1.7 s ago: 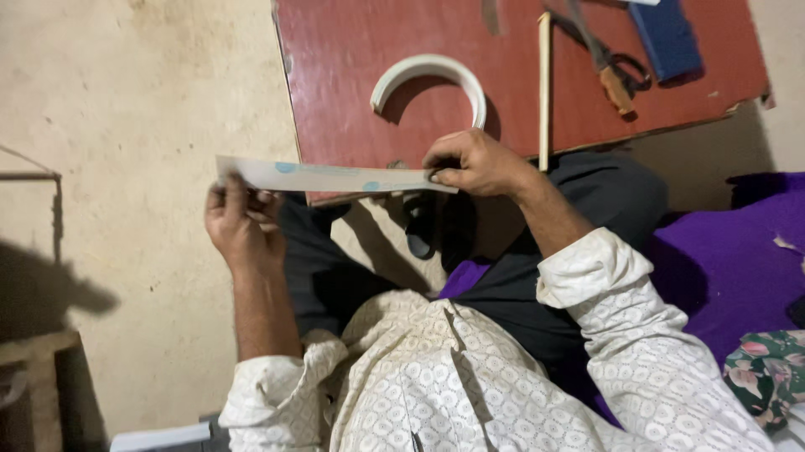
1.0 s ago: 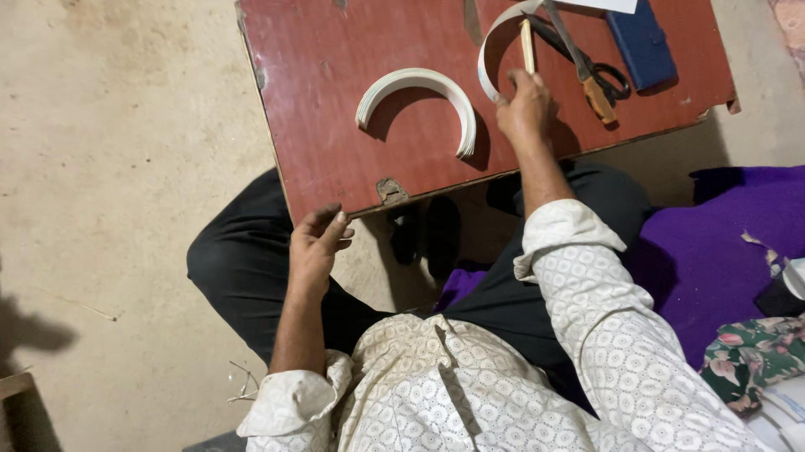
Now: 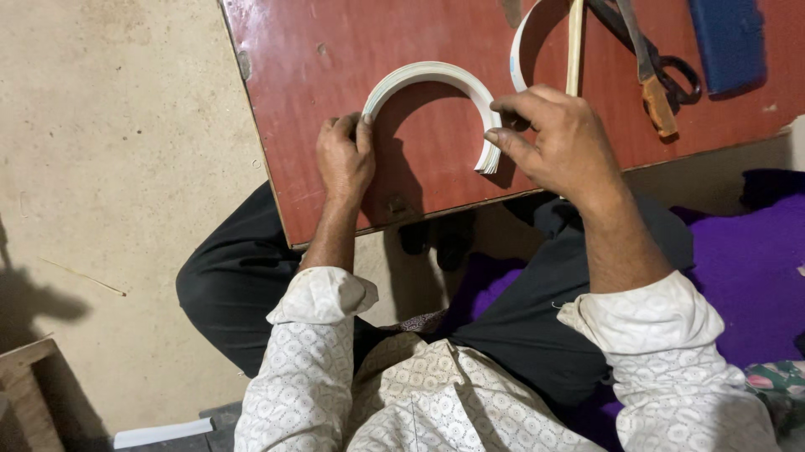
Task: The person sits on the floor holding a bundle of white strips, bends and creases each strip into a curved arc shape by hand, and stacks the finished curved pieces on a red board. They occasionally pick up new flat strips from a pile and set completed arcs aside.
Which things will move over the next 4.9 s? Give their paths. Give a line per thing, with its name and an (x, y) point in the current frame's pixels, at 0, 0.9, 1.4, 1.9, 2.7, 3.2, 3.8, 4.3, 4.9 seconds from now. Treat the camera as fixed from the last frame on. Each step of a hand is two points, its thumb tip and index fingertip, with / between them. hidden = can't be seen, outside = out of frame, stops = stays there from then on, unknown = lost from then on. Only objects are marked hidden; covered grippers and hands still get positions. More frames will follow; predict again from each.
white paper strip with orange edge: hidden hidden (455, 50) (453, 54) (441, 48) (437, 62) (396, 71) (413, 318) (457, 340)
bundle of curved white strips: (434, 70) (450, 72) (456, 78) (455, 79) (453, 78) (453, 82) (442, 96) stops
left hand: (369, 108)/(362, 109) (395, 74)/(383, 88) (377, 95)/(370, 102) (393, 97)/(390, 112) (380, 89)/(376, 96) (370, 106)/(357, 112) (327, 128)/(317, 130) (385, 218)/(362, 182) (397, 237)/(394, 216)
right hand: (489, 135)/(497, 106) (484, 146)/(494, 112) (480, 155)/(488, 118) (478, 153)/(487, 117) (480, 154)/(488, 119) (478, 156)/(485, 119) (463, 126)/(476, 108) (424, 216)/(415, 186) (418, 224)/(406, 217)

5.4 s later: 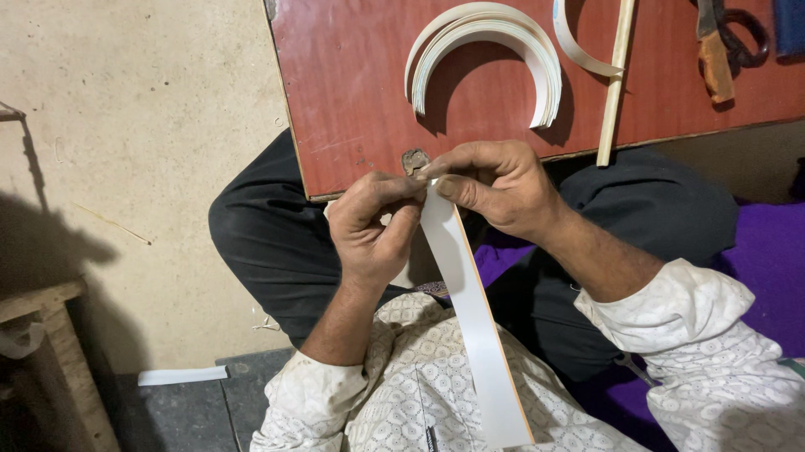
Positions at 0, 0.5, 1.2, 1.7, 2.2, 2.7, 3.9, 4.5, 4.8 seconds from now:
white paper strip with orange edge: (475, 314) (476, 315) (477, 319) (481, 320) (480, 317) (466, 312) (462, 269) (479, 294) (465, 298)
left hand: (413, 200)/(418, 187) (426, 199)/(422, 185) (424, 208)/(415, 186) (425, 207)/(419, 191) (440, 213)/(427, 180) (431, 197)/(426, 192) (416, 206)/(419, 202) (425, 227)/(425, 229) (414, 234)/(413, 238)
right hand: (448, 189)/(431, 175) (449, 189)/(441, 178) (446, 194)/(437, 180) (443, 194)/(439, 184) (447, 183)/(445, 175) (443, 190)/(440, 179) (439, 218)/(424, 203) (433, 220)/(420, 209) (429, 213)/(430, 203)

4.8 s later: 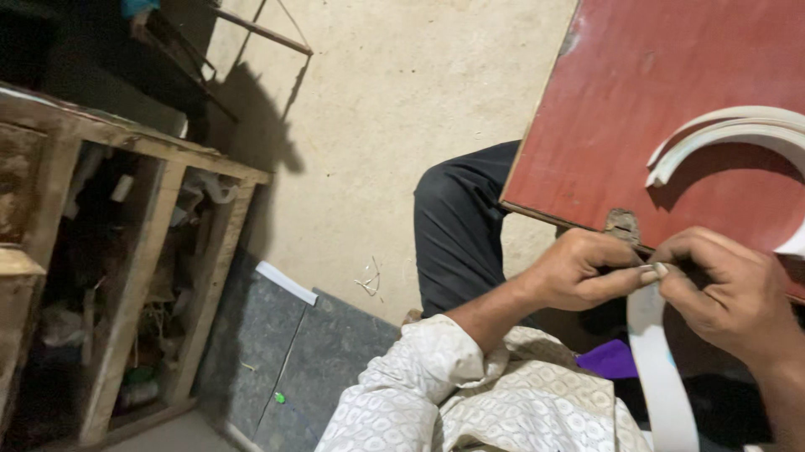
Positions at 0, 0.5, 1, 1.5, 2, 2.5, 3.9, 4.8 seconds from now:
white paper strip with orange edge: (658, 370) (644, 371) (630, 292) (612, 308) (618, 237) (604, 261) (596, 327) (592, 286)
left hand: (646, 277)/(633, 282) (661, 265)/(632, 267) (630, 285)/(621, 278) (631, 291)/(618, 285) (596, 234)/(594, 243) (564, 240)/(566, 242) (582, 291)/(595, 271) (590, 265)/(598, 208)
right hand: (662, 269)/(664, 261) (675, 257)/(683, 261) (687, 266)/(677, 248) (647, 279)/(642, 272) (707, 240)/(707, 238) (640, 275)/(659, 232) (615, 300)/(594, 283) (591, 336)/(590, 272)

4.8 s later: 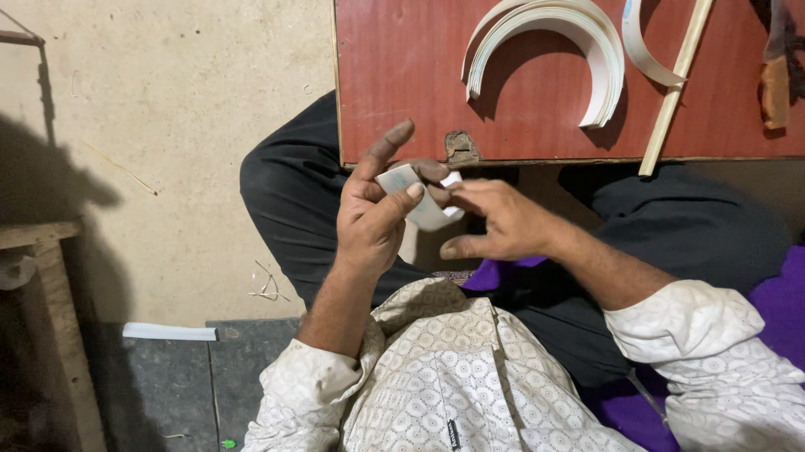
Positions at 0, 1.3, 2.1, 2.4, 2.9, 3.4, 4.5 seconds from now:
white paper strip with orange edge: (425, 207) outside outside outside outside stops
left hand: (417, 188)/(406, 126) (390, 166)/(402, 149) (393, 178)/(406, 165) (396, 185)/(407, 171) (394, 183)/(404, 170) (429, 96)/(430, 89) (424, 29)/(424, 44)
right hand: (447, 252)/(426, 192) (610, 86)/(621, 74) (650, 2)/(668, 5) outside/(672, 5) outside (596, 32)/(610, 13) (579, 63)/(599, 40)

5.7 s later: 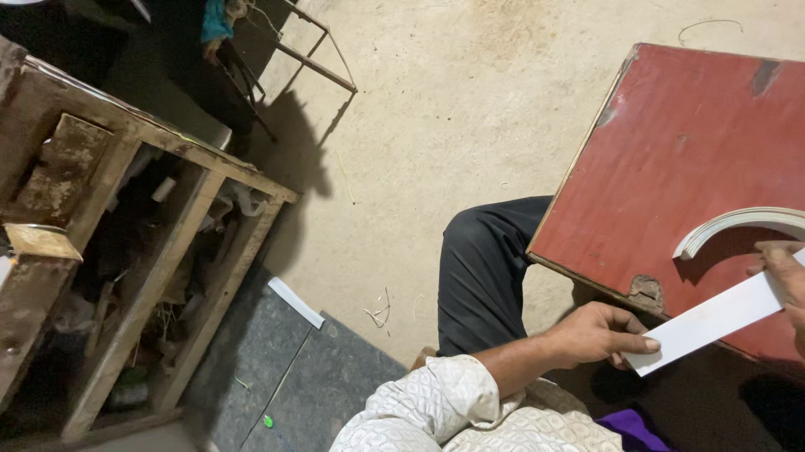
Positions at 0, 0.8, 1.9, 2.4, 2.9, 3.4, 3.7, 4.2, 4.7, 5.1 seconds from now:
white paper strip with blue dots: (717, 318) (675, 396) (655, 405) (650, 404) (646, 385) (631, 389) (655, 425) (672, 435) stops
left hand: (658, 345)/(653, 347) (650, 288)/(653, 252) (663, 323)/(670, 296) (652, 316)/(658, 304) (654, 309)/(663, 302) (656, 315)/(666, 315) (647, 331)/(662, 322) (656, 340)/(668, 331) (668, 352)/(669, 334) (676, 352)/(676, 338)
right hand: (745, 244)/(732, 251) (666, 336)/(661, 329) (690, 335)/(680, 318) (687, 337)/(683, 318) (688, 323)/(683, 310) (697, 318)/(682, 309) (693, 343)/(684, 328) (698, 353)/(690, 334) (698, 358)/(696, 344) (699, 359)/(699, 350)

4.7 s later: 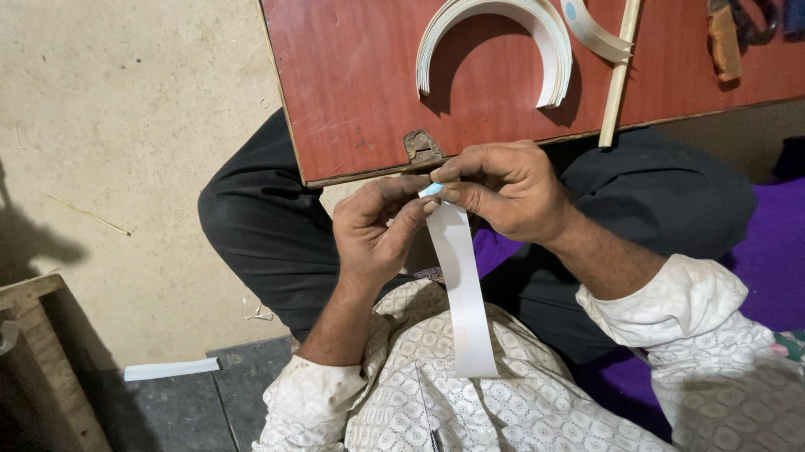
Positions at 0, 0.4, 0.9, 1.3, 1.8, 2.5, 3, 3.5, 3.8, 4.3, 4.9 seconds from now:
white paper strip with blue dots: (462, 282) (463, 282) (470, 278) (445, 287) (464, 273) (496, 255) (492, 286) (498, 291) (418, 199) (464, 218) (440, 195)
left hand: (429, 203)/(422, 185) (432, 201)/(425, 189) (437, 198)/(432, 187) (432, 191)/(427, 196) (389, 180)/(388, 188) (408, 195)/(410, 195) (424, 206)/(417, 206) (429, 190)/(417, 204) (368, 184)/(378, 189) (424, 192)/(426, 172) (429, 193)/(432, 193)
right hand: (449, 193)/(442, 181) (450, 193)/(446, 184) (446, 187)/(442, 178) (437, 192)/(443, 180) (464, 143)/(464, 133) (437, 198)/(433, 186) (443, 205)/(433, 193) (453, 177)/(454, 167) (481, 132)/(469, 114) (443, 192)/(445, 181) (451, 197)/(467, 196)

